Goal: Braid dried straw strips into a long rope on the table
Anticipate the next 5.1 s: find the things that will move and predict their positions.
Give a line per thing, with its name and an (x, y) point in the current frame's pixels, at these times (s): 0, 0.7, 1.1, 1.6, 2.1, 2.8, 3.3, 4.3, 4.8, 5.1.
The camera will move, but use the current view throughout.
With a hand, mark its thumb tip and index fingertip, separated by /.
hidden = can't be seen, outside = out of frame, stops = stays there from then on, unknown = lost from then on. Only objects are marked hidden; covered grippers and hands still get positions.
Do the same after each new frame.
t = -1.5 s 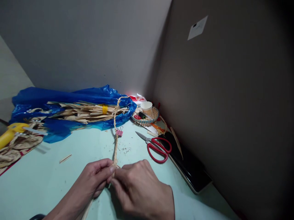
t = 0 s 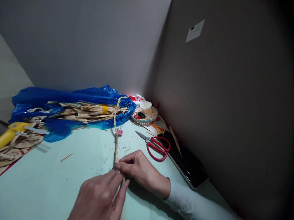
left hand: (120, 180)/(120, 188) (122, 162)/(120, 166) (119, 167)/(114, 175) (121, 164)/(117, 175) (122, 167)/(118, 171) (118, 167)/(114, 176) (117, 187)/(124, 186) (122, 165)/(117, 174) (120, 170)/(117, 180) (121, 169)/(120, 176)
right hand: (117, 166)/(125, 175) (118, 169)/(117, 176) (125, 166)/(128, 175) (114, 197)/(111, 190) (116, 166)/(122, 179) (120, 166)/(122, 174) (119, 169)/(118, 179) (120, 169)/(122, 177) (118, 185)/(119, 186) (110, 202)/(111, 197)

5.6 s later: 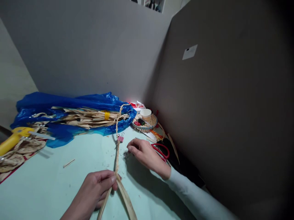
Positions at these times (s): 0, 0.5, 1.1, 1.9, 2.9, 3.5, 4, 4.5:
braided straw rope: (118, 147) (118, 146) (117, 141) hidden (123, 118) stops
pink binder clip: (121, 139) (118, 138) (119, 138) (124, 131) (125, 127) (125, 130) (124, 132) (124, 132)
left hand: (122, 173)/(115, 188) (122, 172)/(113, 189) (117, 168)/(108, 185) unknown
right hand: (130, 146)/(127, 150) (117, 137)/(118, 138) (118, 136)/(119, 137) (122, 129)/(124, 132) (122, 125)/(127, 129) (122, 126)/(128, 131) (120, 128)/(125, 132) (122, 128)/(126, 131)

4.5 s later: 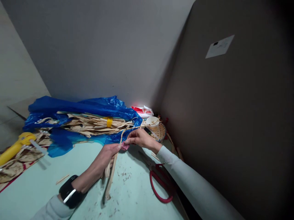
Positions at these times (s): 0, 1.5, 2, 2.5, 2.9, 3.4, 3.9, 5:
braided straw rope: (123, 132) (118, 140) (117, 137) (117, 139) stops
pink binder clip: (125, 147) (121, 151) (119, 149) (121, 151) stops
left hand: (126, 146)/(128, 149) (126, 154)/(126, 151) (125, 154)/(125, 150) unknown
right hand: (122, 142)/(128, 144) (116, 147)/(122, 154) (115, 146)/(118, 151) (121, 152)/(120, 152) (116, 164)/(118, 163) (117, 163)/(116, 166) (118, 167)/(114, 175) (119, 168)/(117, 173)

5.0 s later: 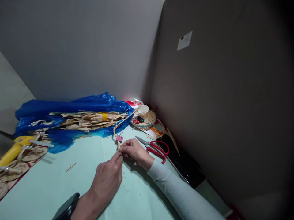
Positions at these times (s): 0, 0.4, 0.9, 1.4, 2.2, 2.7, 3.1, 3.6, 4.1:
left hand: (121, 162)/(125, 164) (123, 147)/(121, 149) (122, 147)/(117, 154) (120, 149)/(117, 153) (122, 150)/(119, 152) (118, 152)/(116, 157) (119, 162)/(124, 166) (120, 150)/(118, 149) (121, 152)/(118, 153)
right hand: (120, 150)/(119, 153) (121, 150)/(120, 153) (124, 150)/(123, 154) (119, 164)/(116, 156) (120, 149)/(119, 152) (121, 151)/(119, 154) (120, 151)/(119, 154) (119, 151)/(118, 154) (121, 153)/(119, 158)

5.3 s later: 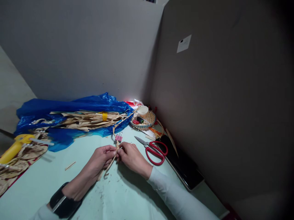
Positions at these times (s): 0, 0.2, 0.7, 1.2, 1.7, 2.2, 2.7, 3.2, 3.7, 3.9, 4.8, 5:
single dried straw strip: (172, 142) (172, 142) (172, 142) (172, 142) (172, 142) (172, 142) (172, 142) (172, 142) (172, 142) (172, 142) (161, 142) (157, 136)
left hand: (121, 151)/(118, 152) (121, 152)/(119, 152) (121, 155)/(118, 153) (120, 153)/(117, 157) (116, 168)/(122, 165) (122, 150)/(119, 154) (121, 153)/(115, 160) (120, 152)/(116, 160) (121, 153)/(119, 155) (121, 153)/(119, 155) (121, 151)/(120, 156) (121, 151)/(120, 156)
right hand: (119, 150)/(117, 154) (119, 150)/(118, 157) (118, 152)/(118, 158) (119, 153)/(118, 158) (120, 154)/(119, 155) (120, 153)/(120, 154) (124, 154)/(123, 159) (124, 153)/(123, 157) (122, 157)/(122, 158) (123, 158)/(123, 158) (151, 132)/(152, 136) (146, 131)/(151, 135)

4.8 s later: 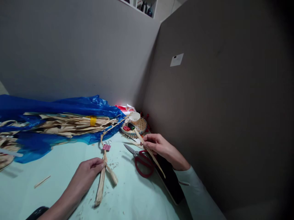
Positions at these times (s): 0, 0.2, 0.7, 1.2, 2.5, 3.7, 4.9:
single dried straw strip: (151, 153) (147, 147) (130, 154) (113, 158) (116, 191) (116, 194) (117, 196)
right hand: (142, 142)/(142, 146) (137, 141)/(141, 145) (128, 145)/(125, 137) (122, 157)/(122, 159) (121, 185)/(120, 190) (117, 187)/(117, 188) (110, 170)/(110, 179)

